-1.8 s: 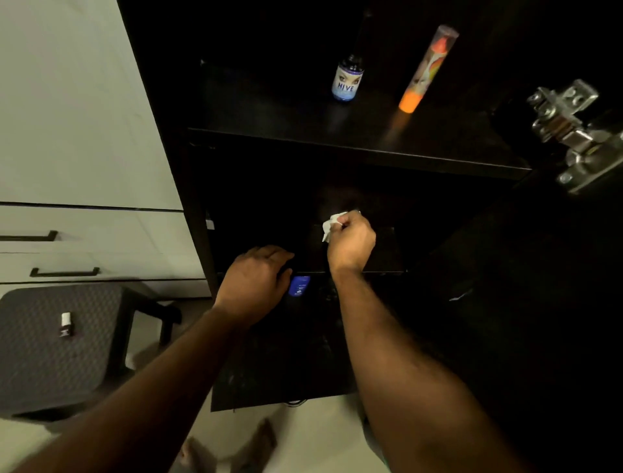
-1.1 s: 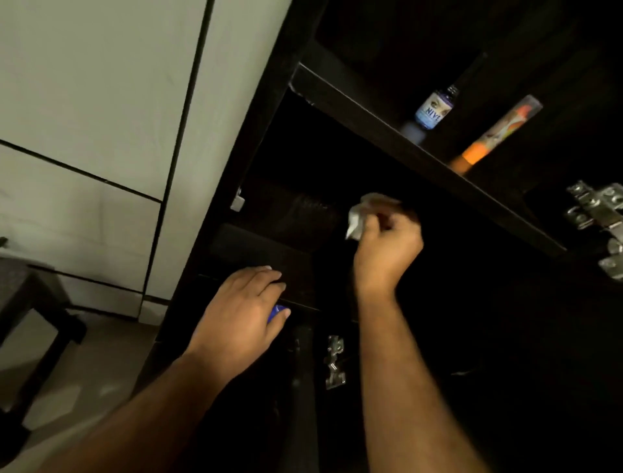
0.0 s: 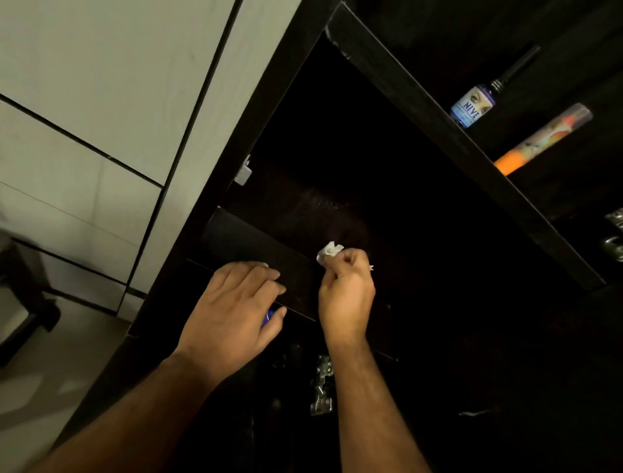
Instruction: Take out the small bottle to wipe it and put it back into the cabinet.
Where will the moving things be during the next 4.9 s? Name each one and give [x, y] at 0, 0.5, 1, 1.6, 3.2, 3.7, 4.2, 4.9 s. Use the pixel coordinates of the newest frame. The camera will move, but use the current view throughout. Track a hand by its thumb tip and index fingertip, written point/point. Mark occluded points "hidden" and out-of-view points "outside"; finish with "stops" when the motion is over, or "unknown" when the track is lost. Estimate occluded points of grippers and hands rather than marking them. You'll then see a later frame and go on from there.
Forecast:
crumpled white tissue: [330, 253] [401, 159] [330, 246] [355, 157] [310, 196] hidden hidden [233, 210]
left hand: [280, 310]/[272, 298] [278, 311]/[270, 298] [274, 314]/[271, 297] [199, 344]/[206, 280] [188, 326]/[186, 255] [180, 314]/[174, 242] [177, 307]/[169, 238] [170, 301]/[162, 215]
right hand: [330, 263]/[323, 254] [406, 155]/[413, 145] [328, 248]/[330, 244] [356, 180]/[357, 166] [316, 197]/[322, 189] unknown

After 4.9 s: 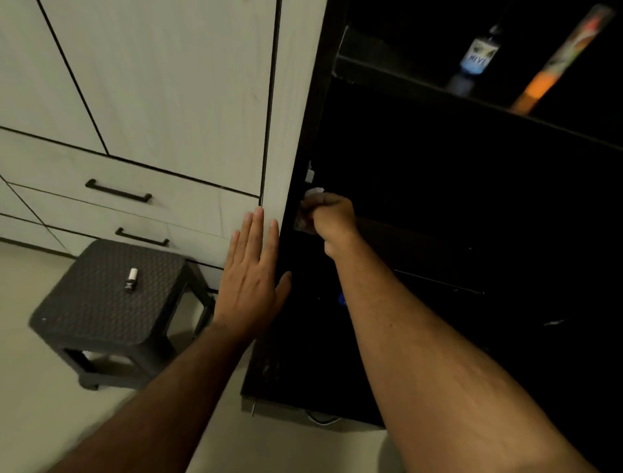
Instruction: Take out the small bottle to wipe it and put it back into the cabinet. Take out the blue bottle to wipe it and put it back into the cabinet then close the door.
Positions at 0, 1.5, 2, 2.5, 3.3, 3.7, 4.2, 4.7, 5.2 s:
crumpled white tissue: [311, 202] [327, 232] [437, 235] [451, 241] [414, 275] [431, 324] [404, 322] [314, 328] [167, 312]
left hand: [287, 272]/[269, 218] [311, 287]/[299, 227] [326, 297]/[317, 240] [336, 294]/[326, 237] [340, 308]/[328, 252] [329, 320]/[316, 260] [336, 338]/[327, 275] [259, 348]/[245, 288] [105, 321]/[90, 280]
right hand: [309, 207]/[301, 199] [334, 237]/[332, 231] [429, 259]/[432, 245] [457, 268]/[449, 252] [423, 278]/[418, 270] [431, 320]/[438, 324] [408, 319]/[410, 319] [323, 332]/[323, 330] [171, 320]/[177, 321]

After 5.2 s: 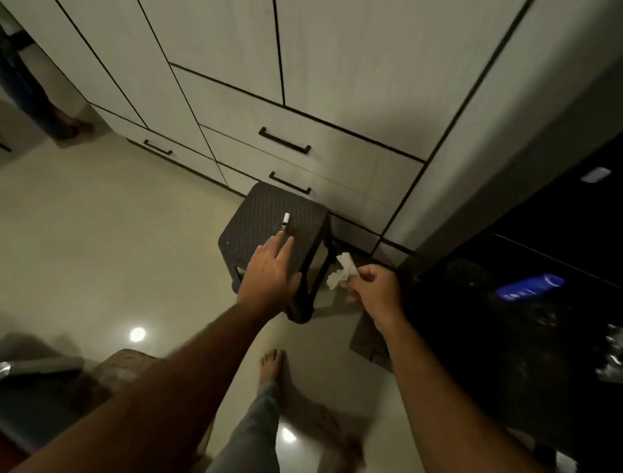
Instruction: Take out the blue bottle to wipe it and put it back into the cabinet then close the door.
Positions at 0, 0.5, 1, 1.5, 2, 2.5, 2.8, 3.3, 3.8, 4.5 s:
crumpled white tissue: [343, 271] [279, 248] [280, 241] [284, 244] stops
small dark nail polish bottle with white cap: [285, 222] [285, 222] [285, 222] [287, 223] [293, 213] [345, 235] [444, 266] outside outside outside
left hand: [302, 271]/[290, 232] [246, 242]/[240, 219] [256, 223]/[256, 217] [279, 227]/[280, 228] [286, 217]/[288, 218] [338, 244]/[338, 236] [437, 281]/[435, 270] outside outside outside
right hand: [347, 280]/[351, 281] [284, 249]/[282, 246] [287, 231]/[286, 229] [290, 226]/[288, 227] [294, 220]/[294, 218] [347, 246]/[348, 241] [442, 283]/[450, 281] outside outside outside

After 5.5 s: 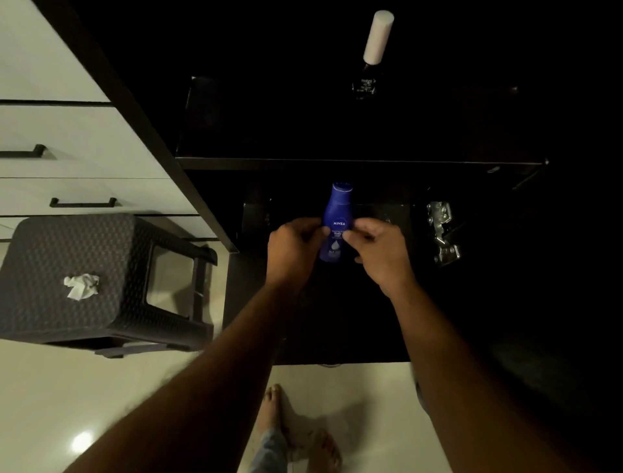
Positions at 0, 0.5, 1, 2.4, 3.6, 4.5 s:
crumpled white tissue: [82, 286] [82, 286] [82, 286] [83, 288] [319, 295] [393, 283]
blue Nivea lotion bottle: [336, 223] [270, 310] [109, 308] [91, 249] stops
left hand: [325, 231]/[321, 219] [254, 321]/[258, 310] [84, 319]/[91, 311] [75, 275]/[81, 273] [277, 299]/[282, 283] [328, 283]/[332, 271]
right hand: [345, 234]/[344, 221] [281, 315]/[283, 299] [113, 314]/[118, 305] [91, 258]/[94, 258] [330, 292]/[327, 282] [396, 290]/[406, 269]

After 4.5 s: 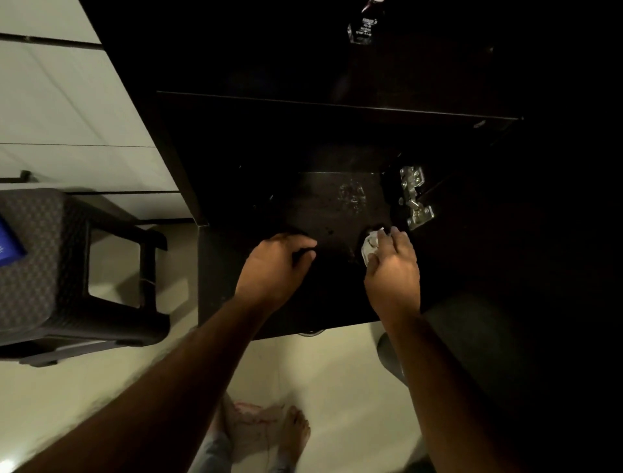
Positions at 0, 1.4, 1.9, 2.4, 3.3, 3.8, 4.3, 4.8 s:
crumpled white tissue: [371, 247] [380, 179] [374, 207] [391, 247] [380, 286] [375, 292] [370, 259] [369, 214]
left hand: [312, 249]/[315, 238] [291, 224]/[300, 213] [275, 229]/[285, 217] [291, 234]/[301, 224] [297, 266]/[301, 253] [278, 261]/[284, 248] [271, 254]/[277, 242] [267, 236]/[273, 223]
right hand: [375, 253]/[383, 233] [341, 185]/[371, 172] [338, 224]/[365, 200] [350, 264]/[385, 240] [351, 336]/[370, 287] [342, 341]/[364, 292] [336, 299]/[358, 259] [334, 238]/[355, 212]

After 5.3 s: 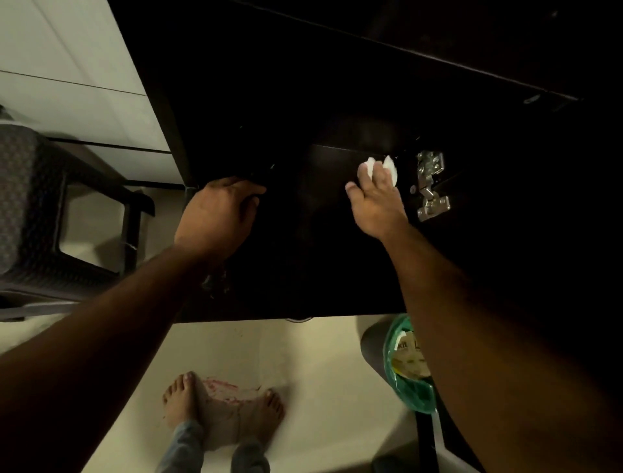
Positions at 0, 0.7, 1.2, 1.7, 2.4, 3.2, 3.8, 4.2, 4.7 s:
crumpled white tissue: [380, 171] [341, 162] [254, 152] [240, 166] [232, 157] [276, 201] [329, 189] [326, 244] [302, 281]
left hand: [254, 197]/[261, 185] [223, 217]/[232, 202] [174, 213]/[184, 197] [168, 215]/[178, 198] [141, 215]/[152, 195] [156, 229]/[166, 209] [185, 244]/[190, 220] [167, 257]/[173, 235] [144, 280]/[152, 254]
right hand: [349, 182]/[356, 171] [316, 184]/[326, 155] [229, 185]/[236, 147] [227, 211]/[230, 165] [242, 199]/[218, 151] [263, 241]/[263, 195] [307, 223]/[318, 182] [312, 290]/[316, 241] [281, 332]/[292, 277]

